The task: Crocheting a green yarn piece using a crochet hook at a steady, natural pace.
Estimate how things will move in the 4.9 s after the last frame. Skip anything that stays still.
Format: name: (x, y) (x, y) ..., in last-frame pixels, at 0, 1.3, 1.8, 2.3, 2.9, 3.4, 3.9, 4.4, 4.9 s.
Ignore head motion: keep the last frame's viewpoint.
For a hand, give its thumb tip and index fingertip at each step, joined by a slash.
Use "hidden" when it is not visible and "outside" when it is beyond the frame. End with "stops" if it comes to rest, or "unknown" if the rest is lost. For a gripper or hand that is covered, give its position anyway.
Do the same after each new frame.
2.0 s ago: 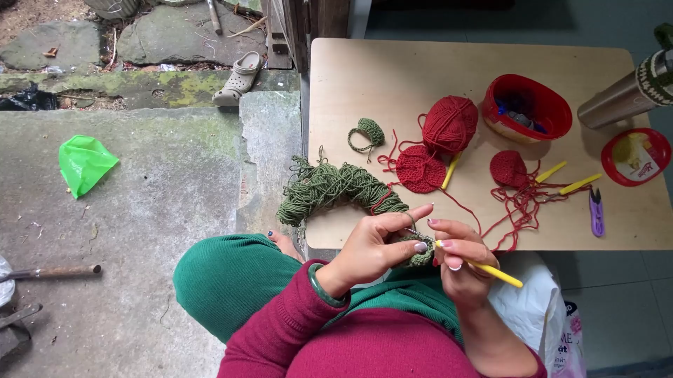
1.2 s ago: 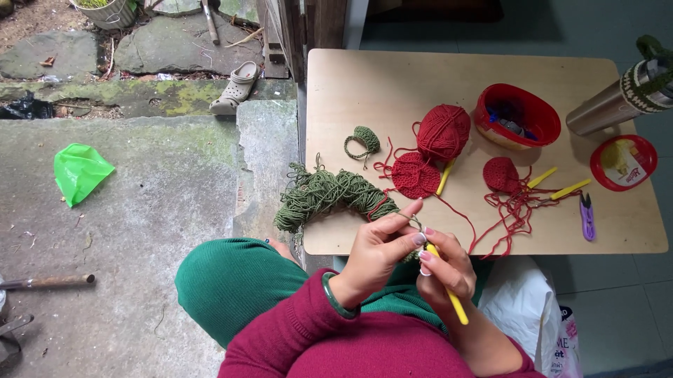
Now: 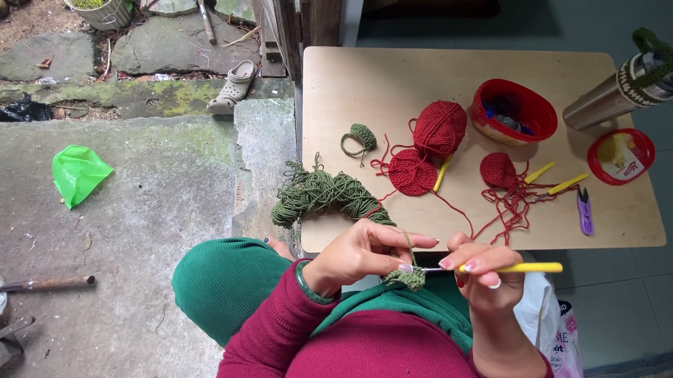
yellow-handled crochet hook: (500, 269) (483, 265) (469, 230) (457, 251) (463, 236) (463, 233) (475, 240) (470, 212) (461, 209)
small green crochet piece with loop: (406, 277) (406, 257) (401, 261) (410, 260) (422, 247) (421, 233) (425, 234) (419, 219) (412, 214)
left hand: (410, 269)/(412, 268) (412, 251)/(419, 210) (411, 255)/(427, 217) (417, 253)/(437, 211) (421, 250)/(433, 214) (425, 243)/(425, 205) (416, 244)/(422, 210) (403, 222)/(407, 216) (403, 214)/(400, 213)
right hand: (486, 278)/(472, 271) (463, 274)/(454, 260) (475, 228)/(454, 231) (449, 253)/(431, 248) (446, 233)/(437, 227) (435, 231)/(438, 226) (435, 218)/(445, 222) (438, 207)/(444, 203) (423, 211)/(439, 201)

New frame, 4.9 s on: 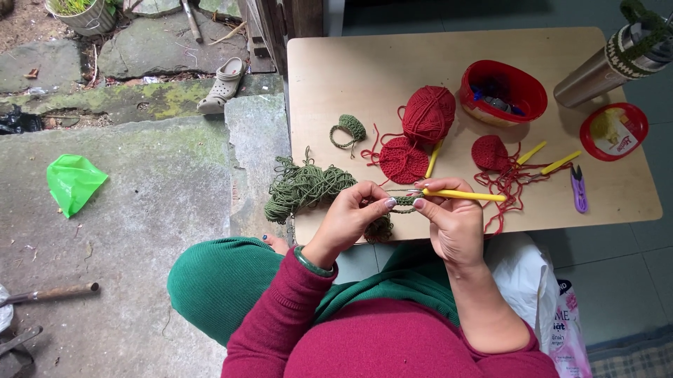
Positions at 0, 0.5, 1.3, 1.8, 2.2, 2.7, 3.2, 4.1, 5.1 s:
yellow-handled crochet hook: (452, 194) (451, 196) (426, 207) (421, 220) (432, 225) (439, 230) (433, 244) (452, 214) (462, 232)
small green crochet piece with loop: (404, 203) (399, 193) (393, 198) (380, 203) (382, 208) (380, 212) (375, 206) (377, 202) (379, 214)
left hand: (394, 202)/(392, 201) (385, 197)/(388, 192) (384, 192)/(386, 174) (395, 204)/(379, 162) (394, 209)/(385, 168) (393, 211)/(388, 171) (388, 206)/(386, 174) (389, 202)/(388, 173) (397, 220)/(401, 194)
right hand: (415, 199)/(430, 187) (409, 186)/(426, 185) (414, 200)/(409, 185) (402, 215)/(399, 200) (413, 219)/(413, 210) (418, 221)/(418, 216) (408, 230)/(412, 225) (433, 207)/(432, 199) (438, 226)/(436, 220)

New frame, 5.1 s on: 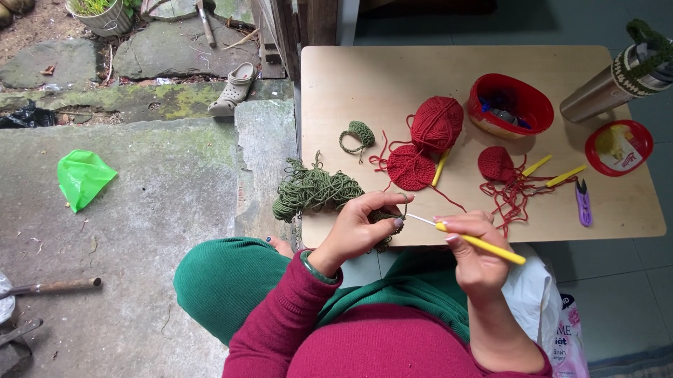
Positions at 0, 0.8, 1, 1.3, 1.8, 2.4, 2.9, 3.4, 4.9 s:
yellow-handled crochet hook: (468, 238) (454, 246) (446, 253) (438, 265) (447, 263) (447, 261) (438, 268) (434, 268) (466, 260)
small green crochet piece with loop: (386, 218) (385, 219) (385, 218) (390, 222) (384, 221) (377, 221) (376, 225) (381, 228) (393, 234)
right hand: (445, 232)/(443, 226) (426, 237)/(429, 233) (419, 240)/(421, 236) (416, 250)/(417, 247) (432, 256)/(431, 253) (430, 253)/(432, 249) (424, 261)/(422, 254) (419, 260)/(420, 255) (452, 246)/(448, 253)

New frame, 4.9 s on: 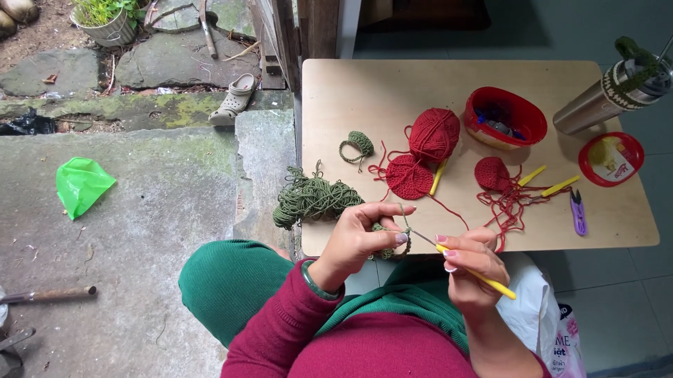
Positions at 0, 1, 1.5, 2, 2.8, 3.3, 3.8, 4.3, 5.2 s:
yellow-handled crochet hook: (465, 267) (495, 243) (460, 254) (454, 252) (451, 226) (446, 226) (422, 204) (391, 173) (423, 175)
small green crochet piece with loop: (393, 242) (403, 238) (406, 245) (412, 219) (408, 235) (401, 234) (367, 213) (335, 186) (370, 185)
left hand: (405, 238)/(410, 209) (416, 241)/(421, 221) (415, 244)/(418, 214) (411, 224)/(418, 212) (406, 232)/(410, 211) (406, 235)/(408, 213) (374, 214)/(380, 195) (338, 187)/(338, 168) (379, 185)/(377, 158)
right hand: (451, 254)/(447, 260) (484, 238)/(480, 234) (442, 248)/(433, 244) (434, 236)/(428, 234) (452, 226)/(444, 223) (450, 225)/(439, 224) (425, 206)/(415, 204) (386, 173)/(378, 169) (420, 173)/(412, 170)

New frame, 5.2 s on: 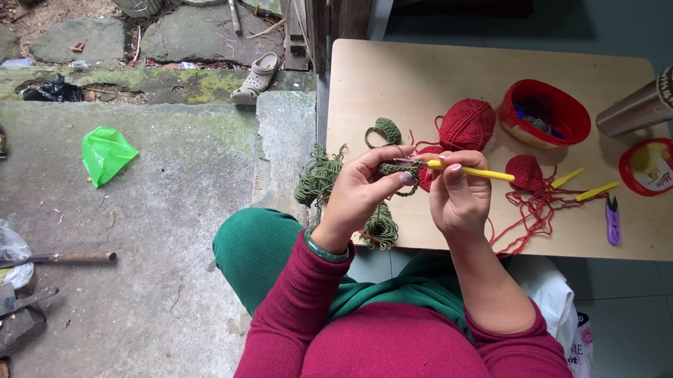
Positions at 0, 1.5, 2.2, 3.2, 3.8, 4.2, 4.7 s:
yellow-handled crochet hook: (459, 169) (469, 186) (475, 199) (444, 233) (477, 242) (497, 215) (494, 233)
small green crochet piece with loop: (402, 175) (391, 198) (388, 199) (404, 194) (412, 207) (420, 214) (422, 221)
left hand: (412, 176)/(413, 147) (403, 201)/(407, 181) (401, 206)/(407, 189) (412, 193)/(417, 176) (418, 204)/(423, 171) (423, 211)/(436, 189) (439, 228)/(446, 194)
right hand: (456, 166)/(447, 162) (447, 190)/(456, 186) (434, 202)/(453, 197) (422, 211)/(426, 214) (445, 220)/(445, 229) (470, 211)/(476, 215) (465, 224)/(473, 229)

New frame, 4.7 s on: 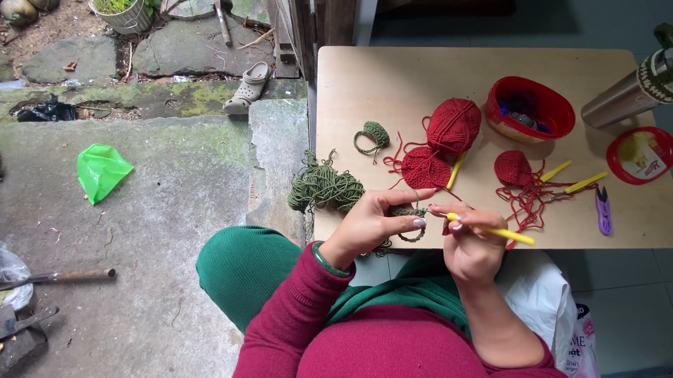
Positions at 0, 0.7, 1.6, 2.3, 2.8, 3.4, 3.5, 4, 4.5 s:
yellow-handled crochet hook: (482, 228) (473, 223) (468, 243) (495, 235) (495, 232) (459, 260) (479, 248) (502, 234) (475, 236)
small green crochet piece with loop: (410, 219) (416, 220) (425, 216) (407, 233) (411, 228) (430, 226) (426, 225) (408, 231) (414, 216)
right hand: (454, 221)/(462, 225) (444, 213)/(444, 219) (448, 224)/(436, 230) (468, 234)/(471, 238) (470, 226)/(474, 230) (446, 239)/(433, 245) (459, 233)/(450, 237) (473, 232)/(480, 234) (445, 216)/(443, 221)

